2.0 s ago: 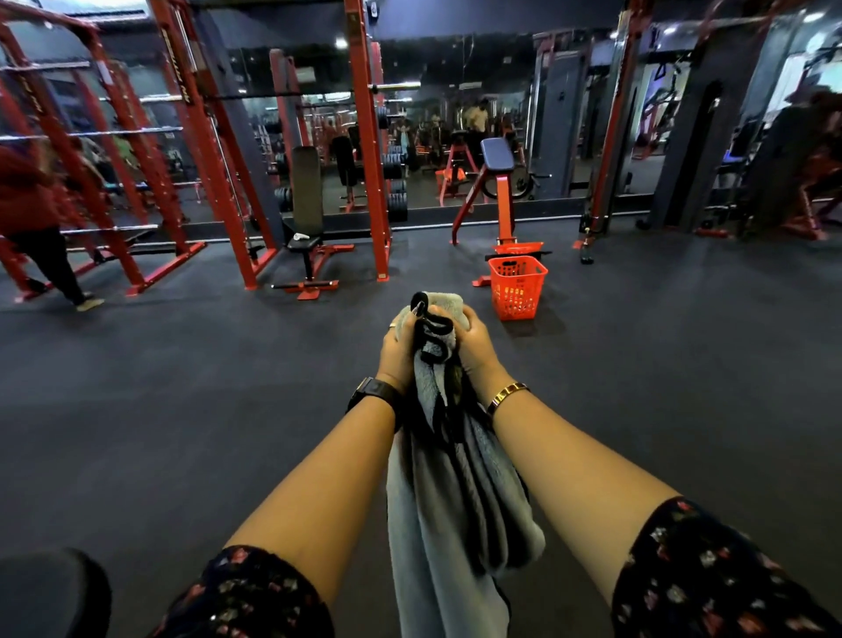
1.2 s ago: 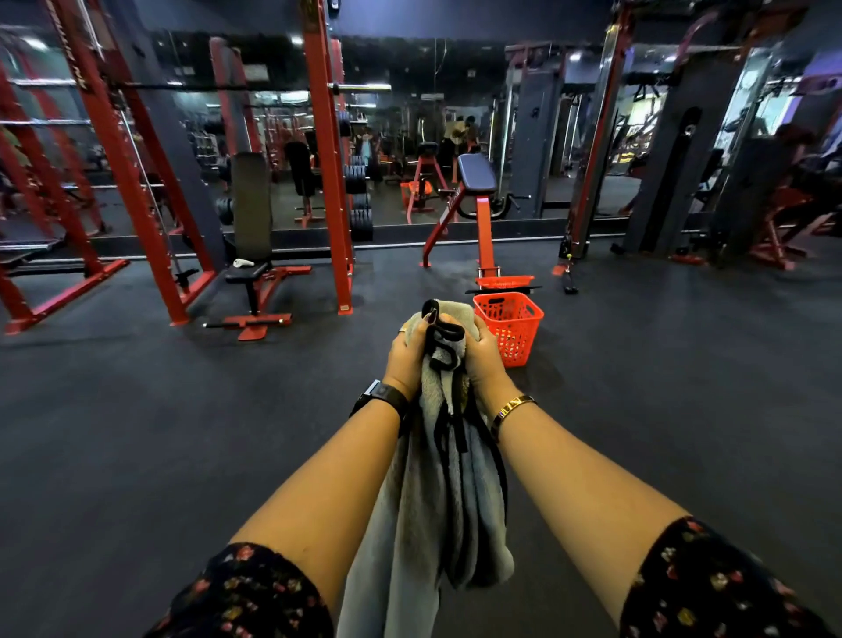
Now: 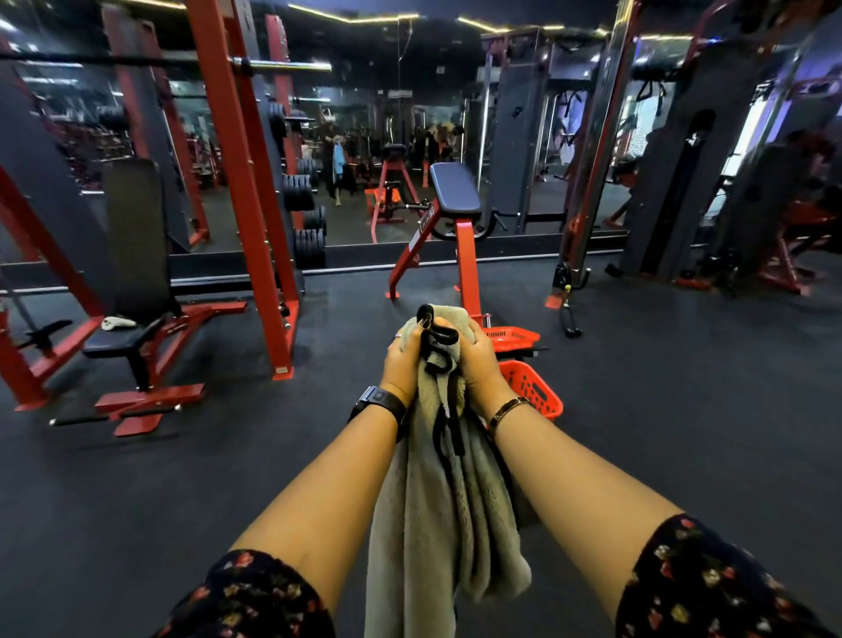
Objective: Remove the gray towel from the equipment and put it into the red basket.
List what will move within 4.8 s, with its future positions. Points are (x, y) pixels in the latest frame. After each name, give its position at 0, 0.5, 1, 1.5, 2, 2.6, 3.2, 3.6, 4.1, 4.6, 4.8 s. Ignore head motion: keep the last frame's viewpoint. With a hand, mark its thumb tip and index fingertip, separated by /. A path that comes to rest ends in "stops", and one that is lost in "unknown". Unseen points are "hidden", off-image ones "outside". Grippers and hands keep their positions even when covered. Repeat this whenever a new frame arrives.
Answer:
gray towel with black trim: (437, 480) (433, 340) (455, 268) (456, 230) (472, 213) (508, 226) (528, 247) (536, 287) (519, 347) (503, 384) (508, 376)
left hand: (430, 319)/(432, 319) (432, 253)/(435, 256) (452, 211)/(454, 217) (485, 201)/(488, 214) (519, 203)/(528, 212) (551, 221)/(561, 236) (559, 251)/(568, 265) (554, 292)/(558, 309) (531, 349)/(530, 357) (514, 378)/(513, 386) (521, 374)/(519, 387)
right hand: (433, 321)/(434, 317) (438, 247)/(438, 250) (455, 206)/(457, 211) (486, 203)/(491, 206) (523, 206)/(529, 210) (557, 225)/(562, 228) (567, 259)/(570, 262) (560, 300)/(561, 302) (535, 350)/(535, 353) (519, 384)/(529, 398) (528, 376)/(537, 386)

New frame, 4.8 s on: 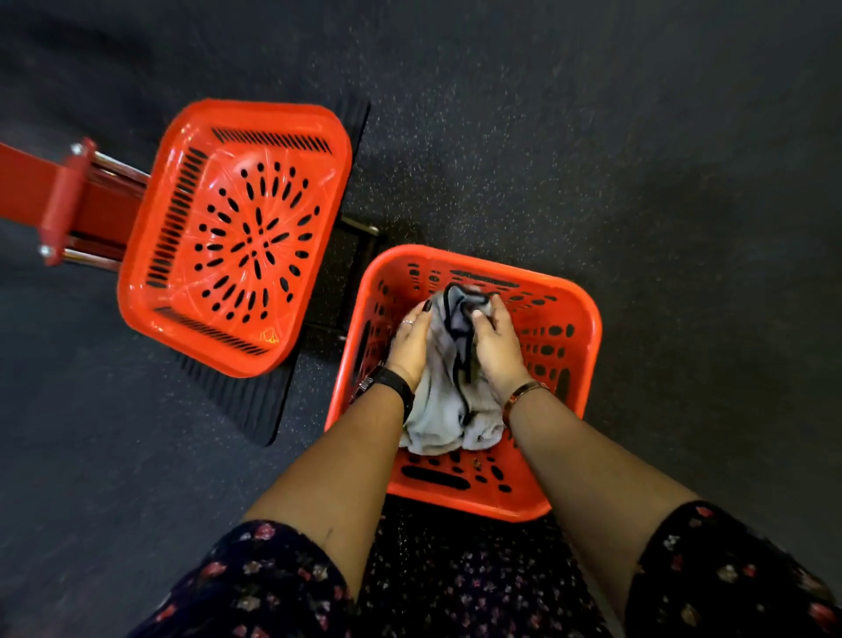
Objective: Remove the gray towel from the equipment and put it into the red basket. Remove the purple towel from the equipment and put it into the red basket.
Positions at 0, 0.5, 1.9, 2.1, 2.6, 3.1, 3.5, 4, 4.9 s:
gray towel with black trim: (451, 378) (489, 443) hidden hidden hidden hidden hidden hidden hidden
left hand: (440, 311)/(441, 316) (495, 97)/(501, 96) unknown
right hand: (471, 311)/(489, 291) (679, 160)/(695, 92) unknown

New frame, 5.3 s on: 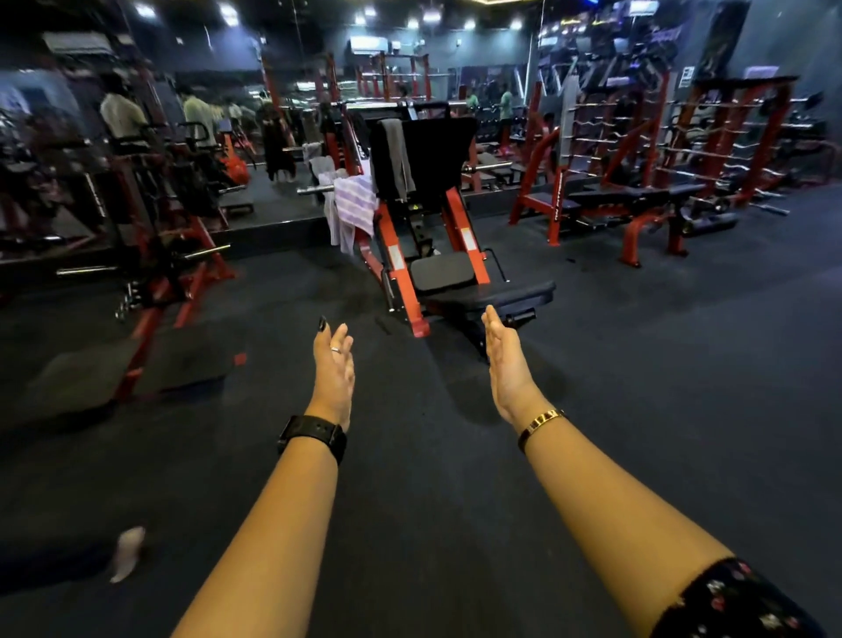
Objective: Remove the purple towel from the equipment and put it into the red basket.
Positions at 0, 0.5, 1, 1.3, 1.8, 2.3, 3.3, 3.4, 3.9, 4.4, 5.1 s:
left hand: (326, 327)/(346, 324) (320, 264)/(333, 266) (303, 221)/(311, 226) (296, 204)/(301, 210) (282, 178)/(287, 184) (253, 170)/(257, 175) (308, 155)/(313, 158) (315, 157)/(320, 160) (341, 174)/(344, 175) (349, 181)/(352, 183) (328, 169)/(332, 173)
right hand: (493, 323)/(488, 310) (427, 260)/(424, 255) (378, 213)/(379, 212) (364, 199)/(366, 201) (334, 174)/(334, 175) (300, 168)/(301, 171) (325, 157)/(328, 158) (328, 159)/(334, 158) (337, 177)/(349, 173) (342, 178)/(350, 182) (333, 161)/(333, 162)

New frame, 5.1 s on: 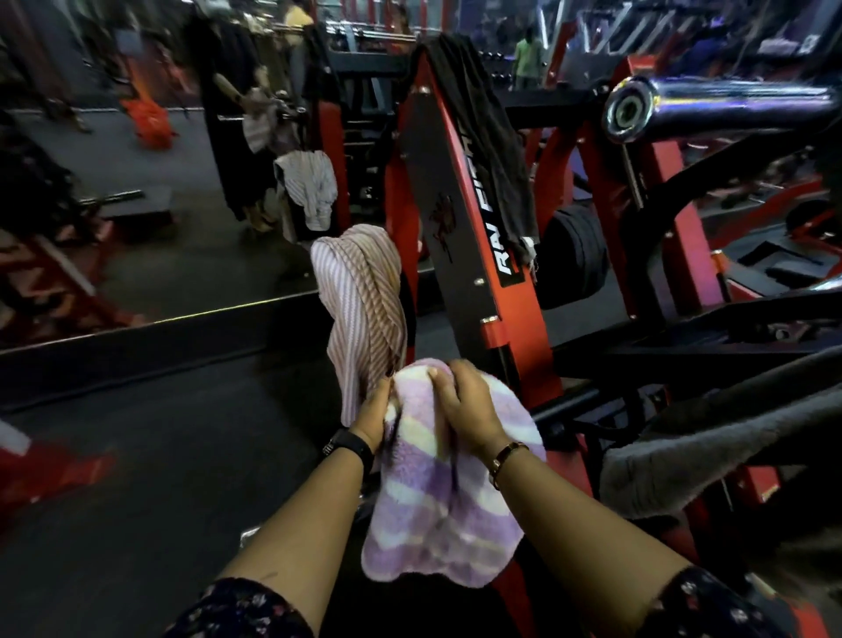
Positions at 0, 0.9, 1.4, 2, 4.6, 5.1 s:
purple towel with wide white stripes: (441, 480) (284, 477) (129, 453) (129, 379) hidden hidden
mauve and white pinstriped towel: (360, 309) (360, 309) (360, 309) (360, 309) (356, 299) (360, 254)
left hand: (389, 375)/(409, 387) (218, 334)/(223, 336) (70, 317)/(76, 314) (94, 262)/(107, 263) unknown
right hand: (434, 369)/(437, 383) (220, 305)/(219, 307) (54, 288)/(56, 292) (102, 246)/(110, 253) (333, 200)/(342, 210) (330, 145)/(348, 145)

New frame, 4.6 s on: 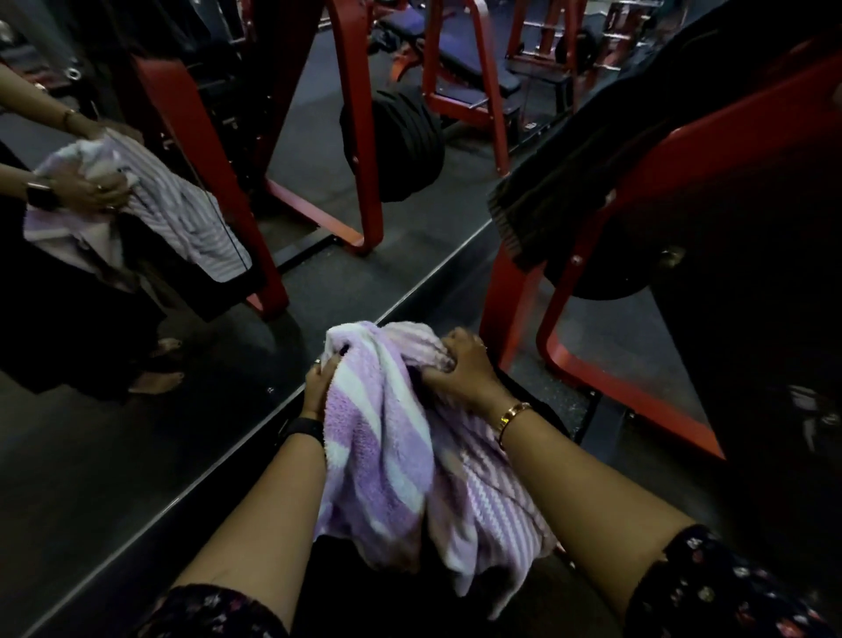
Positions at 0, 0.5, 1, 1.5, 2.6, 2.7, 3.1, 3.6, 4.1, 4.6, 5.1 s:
purple towel with wide white stripes: hidden hidden (441, 437) (455, 543) hidden hidden hidden hidden hidden hidden hidden
mauve and white pinstriped towel: (484, 487) (523, 463) (530, 501) (535, 588) hidden hidden hidden hidden hidden hidden hidden
right hand: (422, 370)/(431, 370) (438, 284)/(465, 256) (511, 292)/(526, 260) (629, 457)/(680, 419) unknown

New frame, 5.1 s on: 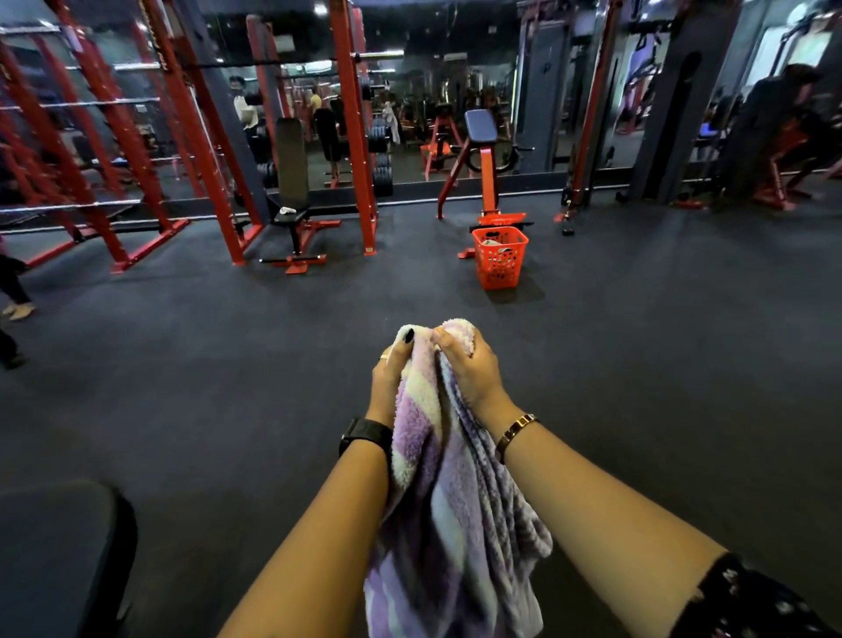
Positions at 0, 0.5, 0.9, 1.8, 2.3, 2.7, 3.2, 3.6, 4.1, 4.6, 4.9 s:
purple towel with wide white stripes: (424, 487) (419, 317) (442, 249) (435, 196) (452, 173) (460, 165) (472, 158) (490, 159) (505, 156) (507, 158) (508, 164)
mauve and white pinstriped towel: (500, 497) (460, 321) (470, 250) (454, 197) (467, 171) (474, 165) (483, 158) (500, 158) (511, 157) (513, 160) (513, 165)
left hand: (420, 325)/(429, 341) (425, 231)/(433, 250) (450, 188)/(455, 202) (443, 155)/(446, 163) (459, 141)/(461, 146) (468, 134)/(471, 142) (487, 132)/(486, 139) (509, 132)/(509, 138) (522, 129)/(524, 140) (528, 135)/(528, 144) (530, 145)/(530, 153)
right hand: (433, 326)/(441, 322) (434, 231)/(440, 234) (455, 188)/(459, 193) (446, 153)/(449, 162) (462, 138)/(463, 146) (470, 134)/(472, 139) (490, 130)/(493, 134) (513, 133)/(515, 135) (525, 129)/(528, 134) (530, 135)/(534, 140) (533, 145)/(535, 150)

